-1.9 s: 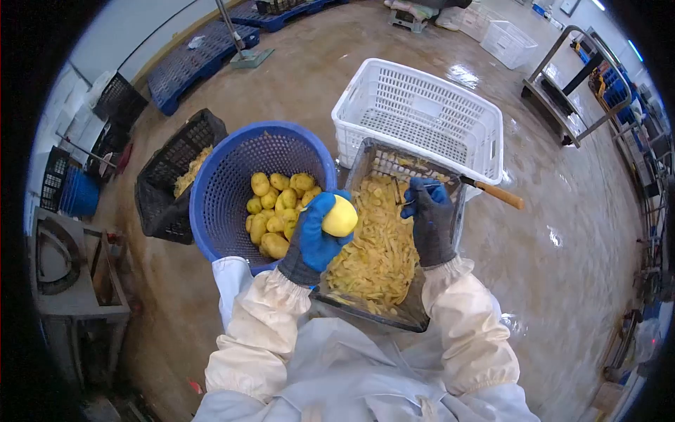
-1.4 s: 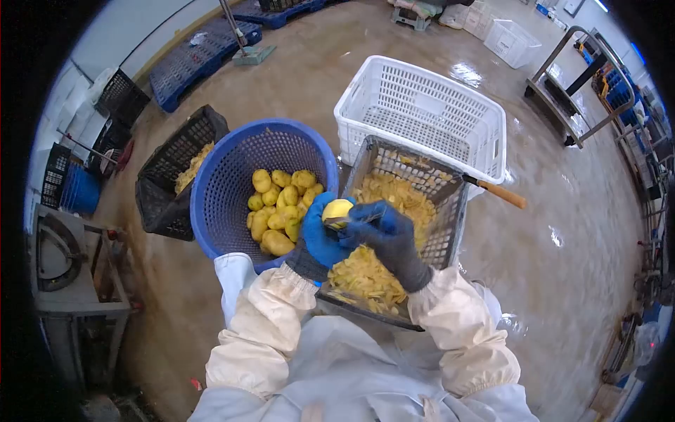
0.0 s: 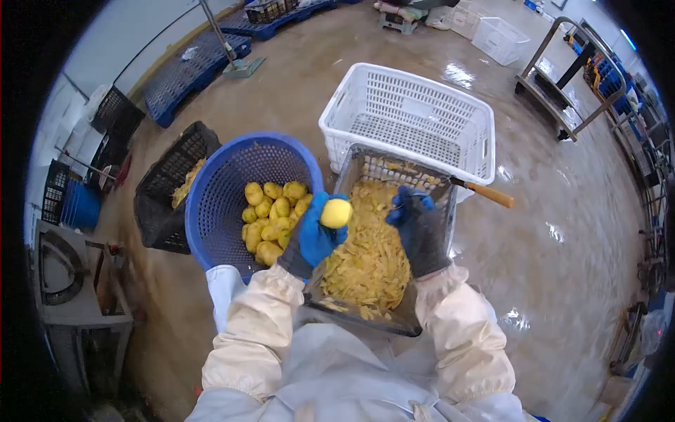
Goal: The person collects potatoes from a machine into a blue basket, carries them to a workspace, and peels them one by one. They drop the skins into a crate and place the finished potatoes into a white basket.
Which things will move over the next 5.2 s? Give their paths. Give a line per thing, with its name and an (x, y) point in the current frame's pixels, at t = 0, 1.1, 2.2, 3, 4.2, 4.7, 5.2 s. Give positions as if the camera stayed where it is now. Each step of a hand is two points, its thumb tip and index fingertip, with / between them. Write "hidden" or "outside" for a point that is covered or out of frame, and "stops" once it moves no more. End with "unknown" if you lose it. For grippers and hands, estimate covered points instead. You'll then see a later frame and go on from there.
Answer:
metal vegetable peeler: (401, 197) (382, 196) (329, 228) (330, 239) (326, 252) (338, 229) (381, 192)
small round potato: (335, 213) (352, 134) hidden hidden hidden hidden hidden
medium oblong potato: hidden (273, 254) (318, 216) (318, 230) (325, 231) (324, 247) (326, 247)
left hand: (326, 198)/(343, 202) (276, 236)/(270, 227) (306, 212)/(316, 202) (305, 216)/(328, 216) (313, 221)/(339, 219) (320, 230)/(339, 225) (318, 226)/(341, 226)
right hand: (413, 192)/(406, 191) (404, 195)/(390, 194) (346, 225)/(343, 219) (343, 227)/(344, 221) (339, 238)/(341, 233) (352, 226)/(350, 224) (376, 198)/(375, 199)

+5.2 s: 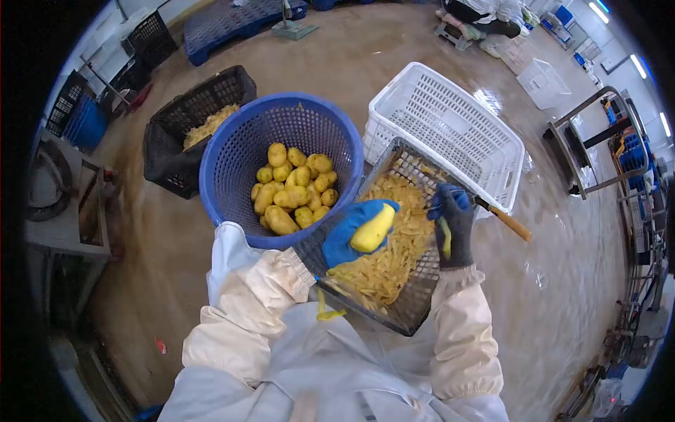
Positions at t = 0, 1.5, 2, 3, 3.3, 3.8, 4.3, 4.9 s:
metal vegetable peeler: (436, 191) (396, 203) (365, 227) (427, 200) (417, 199) (428, 191) (395, 214) (444, 188)
medium oblong potato: (372, 228) (360, 208) (368, 209) (371, 211) (366, 209) (376, 228) (384, 224) (391, 219)
left hand: (373, 205)/(392, 212) (352, 187)/(365, 191) (372, 203)/(386, 203) (368, 197)/(390, 204) (356, 190)/(377, 196) (373, 200)/(394, 208) (387, 222)/(395, 201) (385, 230)/(398, 187)
right hand: (430, 195)/(427, 196) (405, 201)/(406, 197) (383, 221)/(381, 217) (432, 197)/(427, 195) (411, 202)/(413, 198) (422, 196)/(420, 196) (420, 203)/(415, 203) (441, 194)/(436, 199)

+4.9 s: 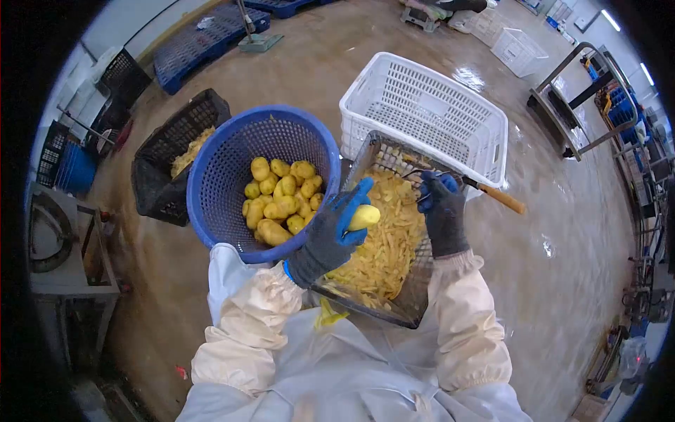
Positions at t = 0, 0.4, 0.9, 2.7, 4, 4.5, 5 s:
metal vegetable peeler: (418, 175) (412, 190) (365, 217) (420, 187) (376, 217) (440, 173) (367, 219)
medium oblong potato: (362, 217) (350, 211) (353, 222) (380, 108) stops
large long potato: hidden hidden hidden hidden (305, 168) (364, 225) (338, 203)
left hand: (363, 228)/(367, 183) (355, 209)/(361, 187) (352, 207)/(368, 197) (316, 125)/(319, 127) (301, 158)/(313, 155) (358, 199)/(379, 193) (328, 178)/(350, 181)
right hand: (415, 182)/(412, 188) (414, 186)/(408, 186) (392, 191)/(391, 195) (441, 184)/(430, 184) (383, 201)/(381, 201) (436, 166)/(432, 169) (369, 218)/(362, 201)

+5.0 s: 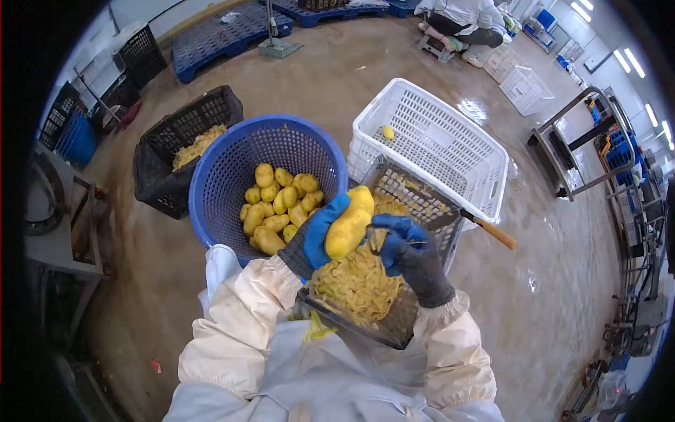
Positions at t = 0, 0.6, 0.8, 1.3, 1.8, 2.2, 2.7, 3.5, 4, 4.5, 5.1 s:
metal vegetable peeler: (380, 242) (379, 236) (418, 218) (430, 210) (439, 217) (361, 257) (375, 239) (412, 217) (432, 212) (393, 238) (433, 212)
large long potato: (349, 223) (357, 236) (359, 237) (365, 251) (361, 240) (361, 233) (361, 240) (369, 257) (369, 257) (372, 254) (379, 259)
left hand: (343, 198)/(362, 202) (359, 213)/(378, 213) (363, 218)/(378, 215) (368, 226)/(381, 220) (362, 219)/(379, 217) (360, 243)/(366, 213) (362, 211)/(387, 216) (371, 226)/(393, 237) (366, 224)/(388, 236) (379, 246)/(393, 241) (386, 267)/(391, 231)
right hand: (383, 241)/(376, 224) (398, 221)/(395, 223) (417, 213)/(414, 219) (425, 206)/(421, 207) (444, 206)/(439, 207) (370, 251)/(369, 246) (386, 235)/(385, 233) (406, 220)/(406, 223) (428, 209)/(425, 211) (419, 219)/(414, 218) (430, 211)/(426, 214)

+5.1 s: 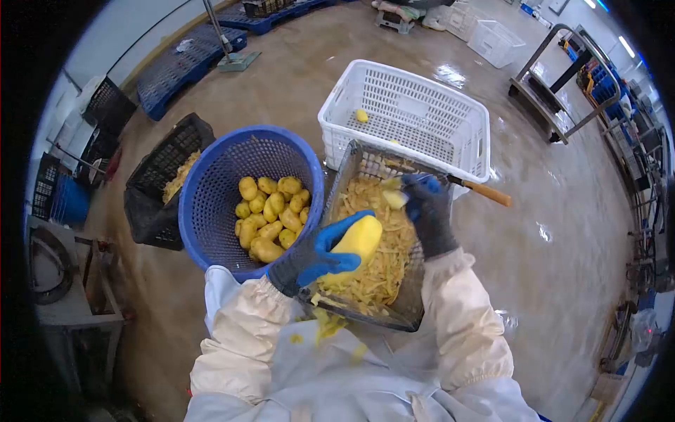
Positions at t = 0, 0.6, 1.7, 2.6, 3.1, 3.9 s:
metal vegetable peeler: (404, 187) (395, 194) (362, 217) (403, 188) (409, 187) (402, 191)
large long potato: (352, 249) (353, 238) (337, 233) (342, 235) (344, 236) (344, 244)
left hand: (358, 256)/(362, 216) (360, 258)/(357, 198) (325, 213)/(354, 212) (336, 210)/(356, 205) (328, 209)/(355, 209) (329, 213)/(364, 213)
right hand: (400, 187)/(397, 190) (407, 184)/(403, 192) (383, 201)/(381, 205) (399, 183)/(398, 189) (408, 180)/(403, 184) (404, 187)/(399, 192)

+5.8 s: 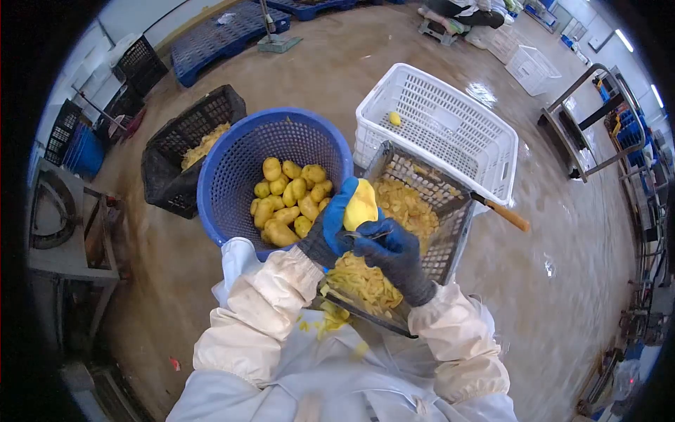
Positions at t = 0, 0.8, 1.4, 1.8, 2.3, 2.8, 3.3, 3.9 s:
metal vegetable peeler: (356, 237) (413, 198) (372, 226) (390, 216) (450, 192) (458, 187) (365, 239) (394, 215)
large long potato: (361, 208) (373, 228) (370, 228) (369, 232) (376, 230) (382, 239) (366, 211) (355, 202)
left hand: (351, 192)/(369, 190) (369, 193)/(394, 203) (364, 196)/(389, 210) (381, 212)/(401, 219) (373, 198)/(397, 215) (383, 214)/(402, 213) (359, 189)/(380, 195) (345, 181)/(364, 184)
right hand: (370, 233)/(371, 227) (418, 195)/(417, 197) (399, 212)/(398, 211) (403, 213)/(404, 213) (452, 187)/(449, 191) (454, 190)/(450, 193) (388, 226)/(386, 226) (397, 216)/(399, 213)

